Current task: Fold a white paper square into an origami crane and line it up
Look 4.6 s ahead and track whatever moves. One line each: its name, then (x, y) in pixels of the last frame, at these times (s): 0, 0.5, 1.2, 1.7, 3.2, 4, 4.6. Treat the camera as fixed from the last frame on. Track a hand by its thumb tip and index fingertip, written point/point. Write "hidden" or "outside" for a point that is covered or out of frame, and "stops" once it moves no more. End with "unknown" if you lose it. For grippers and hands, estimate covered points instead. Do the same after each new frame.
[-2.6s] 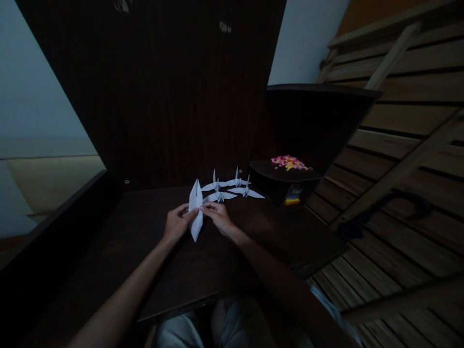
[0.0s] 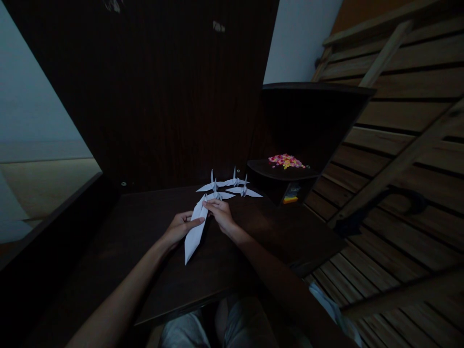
left hand: (206, 220)/(204, 217) (207, 221)/(204, 219) (205, 219)/(204, 224) (205, 217)/(205, 219) (205, 215)/(207, 220) (196, 207)/(195, 211) (197, 210)/(196, 211)
right hand: (203, 203)/(205, 206) (202, 205)/(206, 206) (202, 203)/(203, 208) (203, 203)/(204, 207) (200, 205)/(204, 211) (193, 214)/(197, 212) (195, 211)/(199, 210)

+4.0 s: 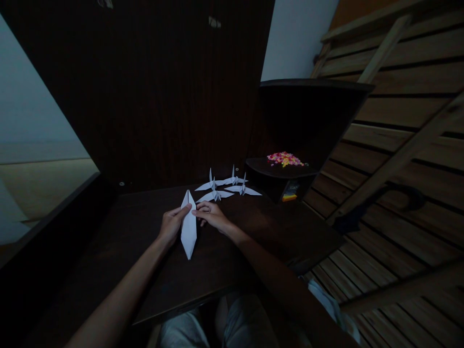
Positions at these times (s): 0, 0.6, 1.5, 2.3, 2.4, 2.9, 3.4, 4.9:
partly folded white origami paper: (188, 224) (192, 219) (195, 221) (185, 209) (183, 208) (171, 203) (189, 213) (194, 208)
left hand: (194, 206)/(193, 210) (195, 210)/(195, 211) (197, 213)/(196, 215) (190, 207)/(186, 205) (187, 205)/(184, 204) (177, 200)/(172, 203) (193, 208)/(191, 209) (198, 218)/(193, 204)
right hand: (191, 213)/(196, 211) (193, 210)/(198, 209) (194, 209)/(200, 211) (186, 222)/(190, 222) (186, 221)/(190, 223) (187, 217)/(193, 222) (192, 209)/(195, 213) (196, 213)/(198, 205)

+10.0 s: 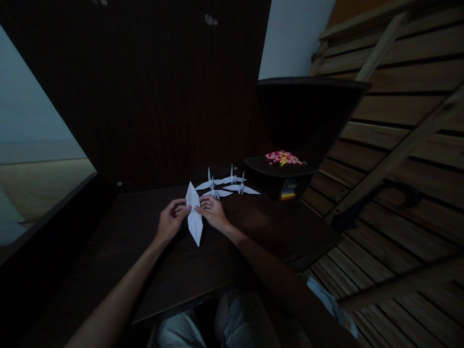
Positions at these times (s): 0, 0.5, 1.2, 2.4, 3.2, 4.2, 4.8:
left hand: (192, 208)/(187, 203) (189, 211)/(190, 211) (191, 212)/(191, 211) (192, 209)/(186, 198) (191, 207)/(189, 214) (187, 205)/(186, 200) (191, 209)/(183, 206)

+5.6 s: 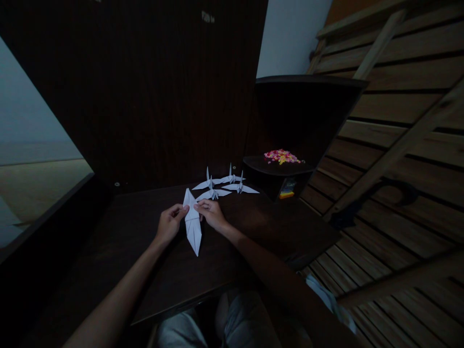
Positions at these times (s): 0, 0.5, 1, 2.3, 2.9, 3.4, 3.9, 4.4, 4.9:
partly folded white origami paper: (192, 221) (189, 216) (192, 212) (187, 207) (189, 204) (188, 199) (188, 202) (191, 206) (193, 212)
left hand: (190, 208)/(188, 214) (186, 205)/(184, 201) (188, 207)/(186, 205) (186, 207)/(179, 204) (192, 213)/(188, 205) (190, 207)/(190, 210) (191, 208)/(188, 199) (192, 209)/(189, 197) (194, 212)/(195, 205)

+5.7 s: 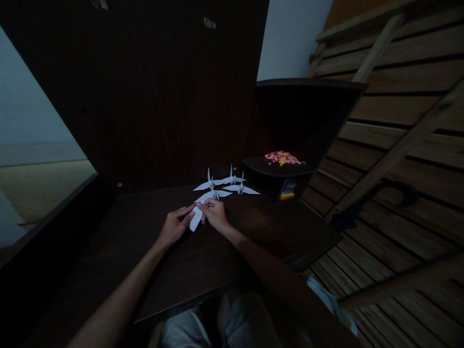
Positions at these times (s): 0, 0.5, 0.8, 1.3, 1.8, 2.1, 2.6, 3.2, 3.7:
partly folded white origami paper: (196, 217) (194, 214) (191, 211) (190, 209) (189, 208) (190, 207) (192, 204) stops
left hand: (196, 214)/(197, 204) (196, 214)/(194, 207) (192, 210)/(188, 204) (191, 209)/(188, 205) (190, 207)/(187, 203) (191, 207)/(189, 204) (196, 211)/(194, 214) (194, 210)/(190, 214) (193, 209)/(184, 205)
right hand: (197, 204)/(202, 209) (193, 207)/(199, 209) (190, 215)/(196, 213) (190, 213)/(196, 211) (188, 214)/(196, 222) (190, 212)/(199, 220) (193, 208)/(201, 218) (188, 214)/(196, 217) (195, 205)/(194, 213)

